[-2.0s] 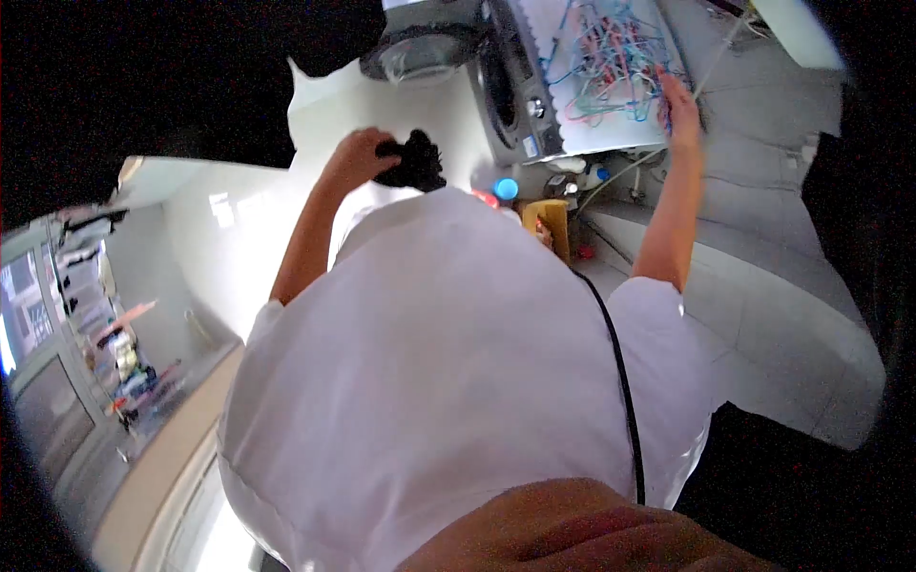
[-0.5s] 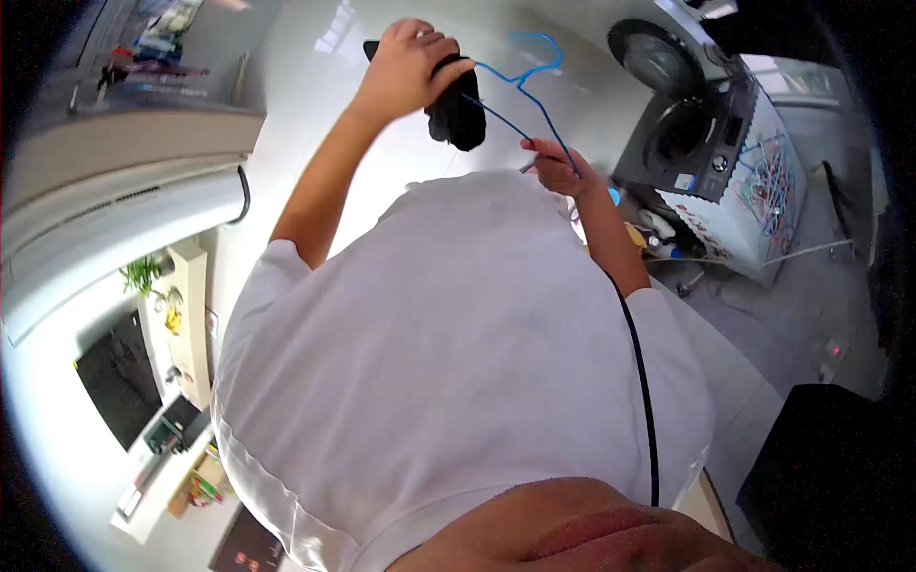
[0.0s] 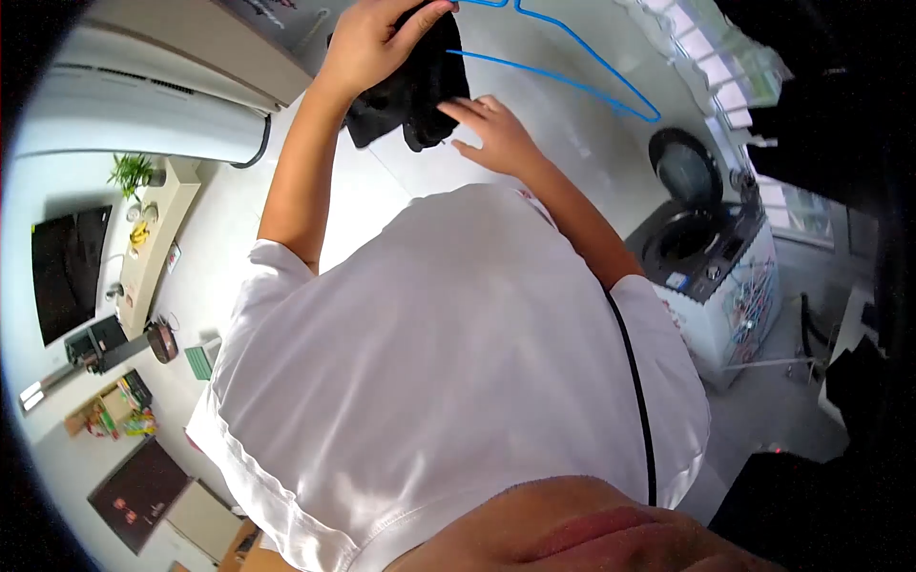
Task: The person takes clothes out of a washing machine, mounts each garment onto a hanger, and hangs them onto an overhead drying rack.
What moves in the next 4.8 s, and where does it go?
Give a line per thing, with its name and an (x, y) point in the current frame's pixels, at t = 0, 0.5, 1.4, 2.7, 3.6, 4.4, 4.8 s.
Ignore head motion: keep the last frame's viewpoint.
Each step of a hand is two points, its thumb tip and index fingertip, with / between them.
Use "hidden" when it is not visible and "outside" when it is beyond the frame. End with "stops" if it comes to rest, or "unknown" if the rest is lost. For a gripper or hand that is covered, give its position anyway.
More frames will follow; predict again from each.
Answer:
black shorts: (409, 86) (433, 89) outside hidden hidden hidden hidden
blue hanger: (537, 46) (362, 18) outside hidden hidden hidden hidden
left hand: (445, 8)/(446, 4) (318, 29)/(317, 36) outside unknown
right hand: (461, 142)/(446, 103) (537, 50)/(548, 40) outside unknown

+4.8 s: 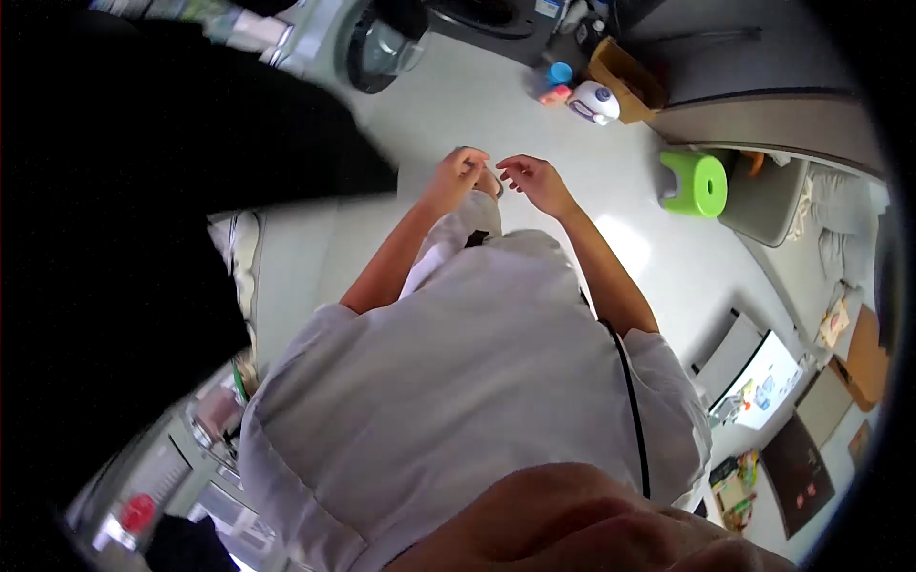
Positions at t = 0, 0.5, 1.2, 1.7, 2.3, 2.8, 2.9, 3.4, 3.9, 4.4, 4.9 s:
mustard patterned garment: hidden hidden outside (476, 8) outside outside outside (489, 5) (489, 20) (472, 23) (481, 69)
blue hanger: hidden hidden hidden hidden hidden outside outside outside outside outside (489, 6)
left hand: (480, 163)/(483, 158) (473, 91)/(476, 89) (449, 55)/(448, 48) (437, 32)/(439, 23) outside/(500, 3) outside/(492, 3) outside/(489, 0) outside/(489, 1) (477, 11)/(478, 22) (460, 19)/(453, 24) (454, 94)/(440, 94)
right hand: (509, 169)/(500, 167) (483, 41)/(484, 35) (475, 20)/(466, 18) outside outside outside outside outside outside outside (517, 49)/(507, 25)

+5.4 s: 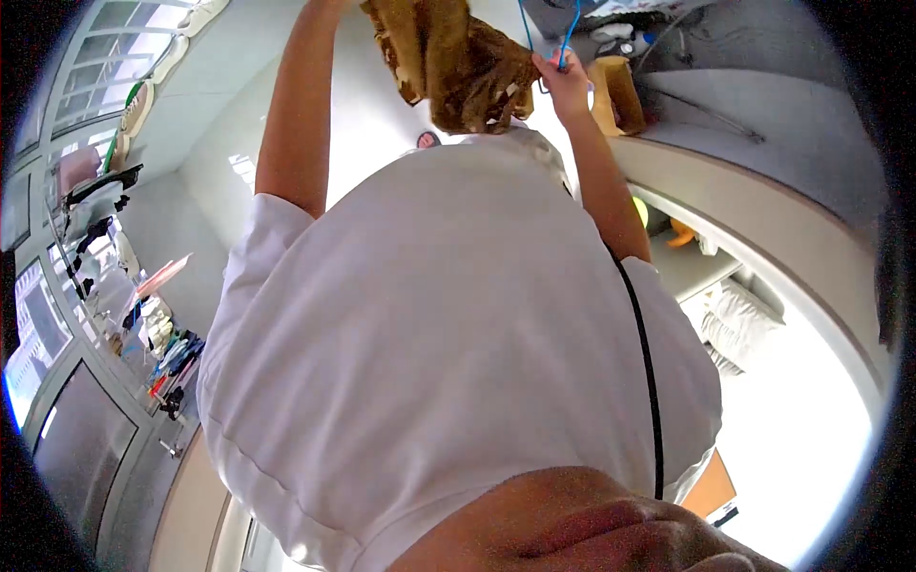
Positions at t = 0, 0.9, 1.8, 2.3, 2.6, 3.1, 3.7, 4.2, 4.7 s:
mustard patterned garment: (551, 31) (594, 232) (364, 331) (346, 381) (349, 366) (334, 377) (287, 380) (242, 346) (181, 286)
blue hanger: hidden hidden (483, 343) (390, 437) (370, 451) (272, 412) (229, 400) (174, 365) (133, 328)

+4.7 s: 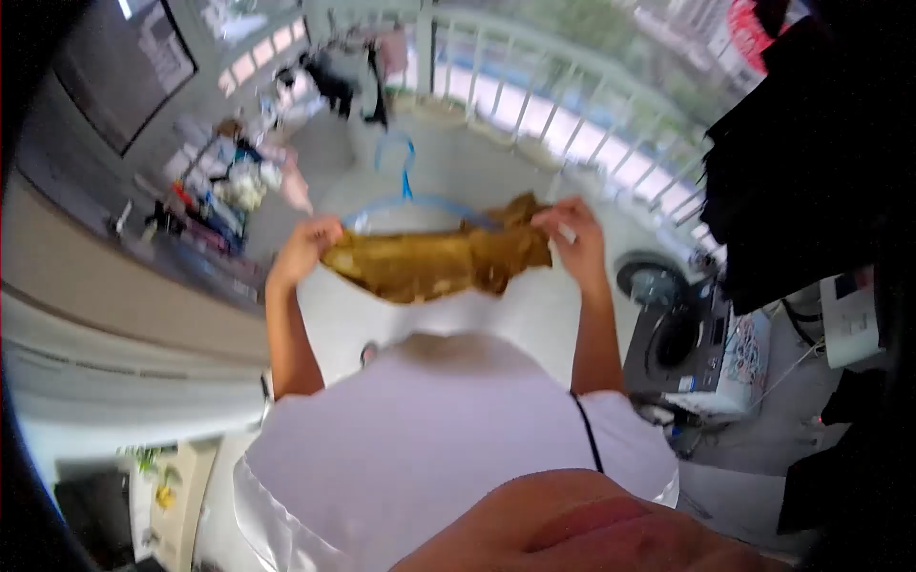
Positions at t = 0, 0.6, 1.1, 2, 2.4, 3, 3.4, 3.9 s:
mustard patterned garment: (437, 260) (379, 191) (336, 76) outside outside outside outside outside
blue hanger: (409, 204) (354, 92) outside hidden hidden hidden hidden hidden
left hand: (339, 232)/(336, 240) (291, 115)/(293, 113) (257, 37)/(240, 18) outside outside (338, 5)/outside (380, 143)/(383, 120) (491, 325)/(496, 330)
right hand: (546, 231)/(533, 219) (418, 135)/(424, 128) outside unknown

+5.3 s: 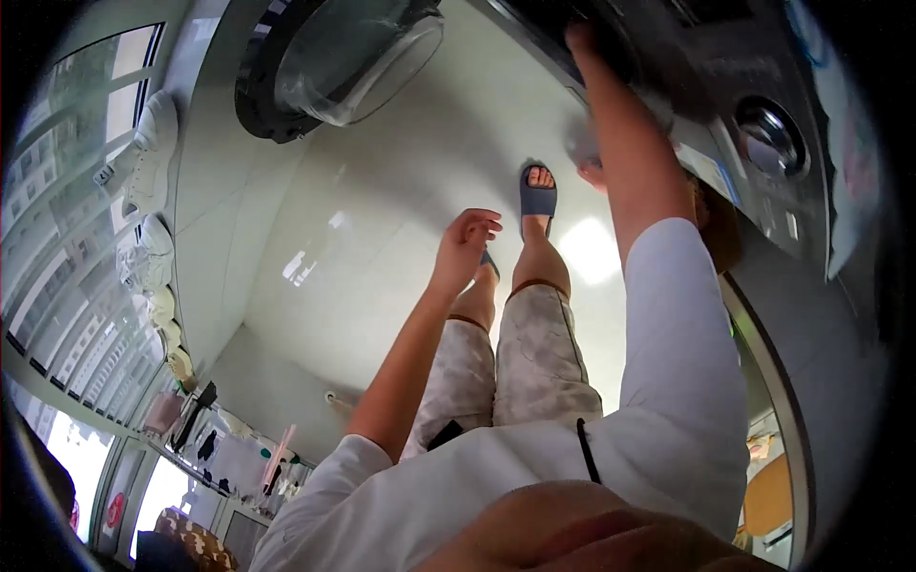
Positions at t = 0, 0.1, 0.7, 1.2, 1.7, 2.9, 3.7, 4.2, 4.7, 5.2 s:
black trousers: hidden hidden (553, 195) (511, 354) (444, 516) outside outside outside outside outside
left hand: (483, 224)/(496, 217) (482, 223)/(494, 217) (494, 191)/(511, 180) (439, 455)/(446, 430) (386, 480)/(440, 447) outside outside outside/(200, 563) (416, 550)/(411, 518) outside
right hand: (571, 14)/(582, 12) (580, 16)/(590, 16) (469, 332)/(485, 314) (587, 255)/(525, 235) (432, 566)/(435, 543) outside outside unknown

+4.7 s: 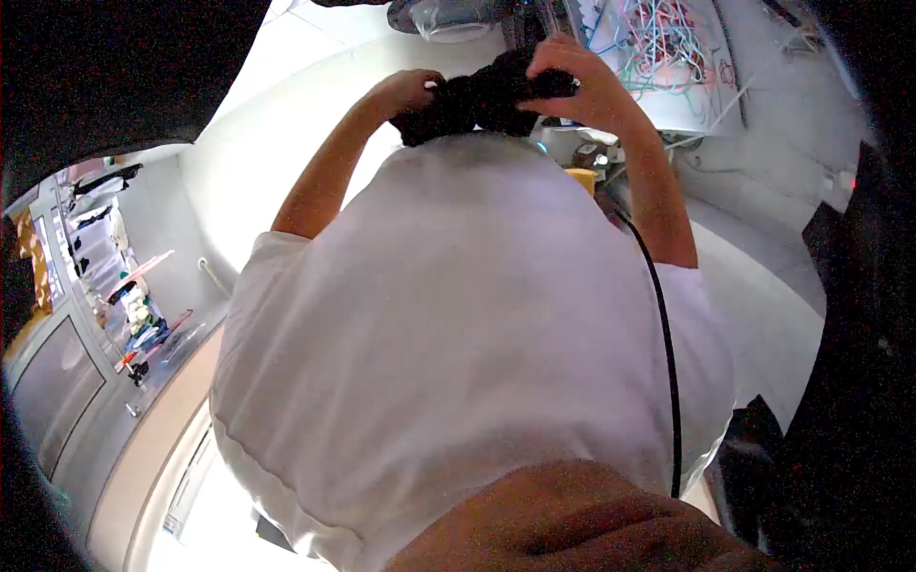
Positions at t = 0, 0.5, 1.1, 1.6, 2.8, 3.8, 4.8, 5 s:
black trousers: (479, 100) (509, 71) (476, 62) (482, 74) (279, 404) (256, 453) (204, 397) (202, 395)
light blue hanger: hidden hidden (667, 33) (732, 42) (295, 275) (230, 449) (185, 385) (179, 374)
left hand: (428, 94)/(437, 82) (476, 95)/(489, 88) (448, 73)/(454, 69) (429, 81)/(436, 78) (225, 409)/(214, 399) (226, 471)/(234, 470) (202, 430)/(196, 428) (198, 417)/(198, 414)
right hand: (536, 96)/(536, 78) (605, 37)/(619, 26) (654, 56)/(670, 63) (719, 77)/(724, 83) (385, 281)/(369, 296) (265, 405)/(248, 422) (167, 386)/(164, 387) (159, 383)/(158, 381)

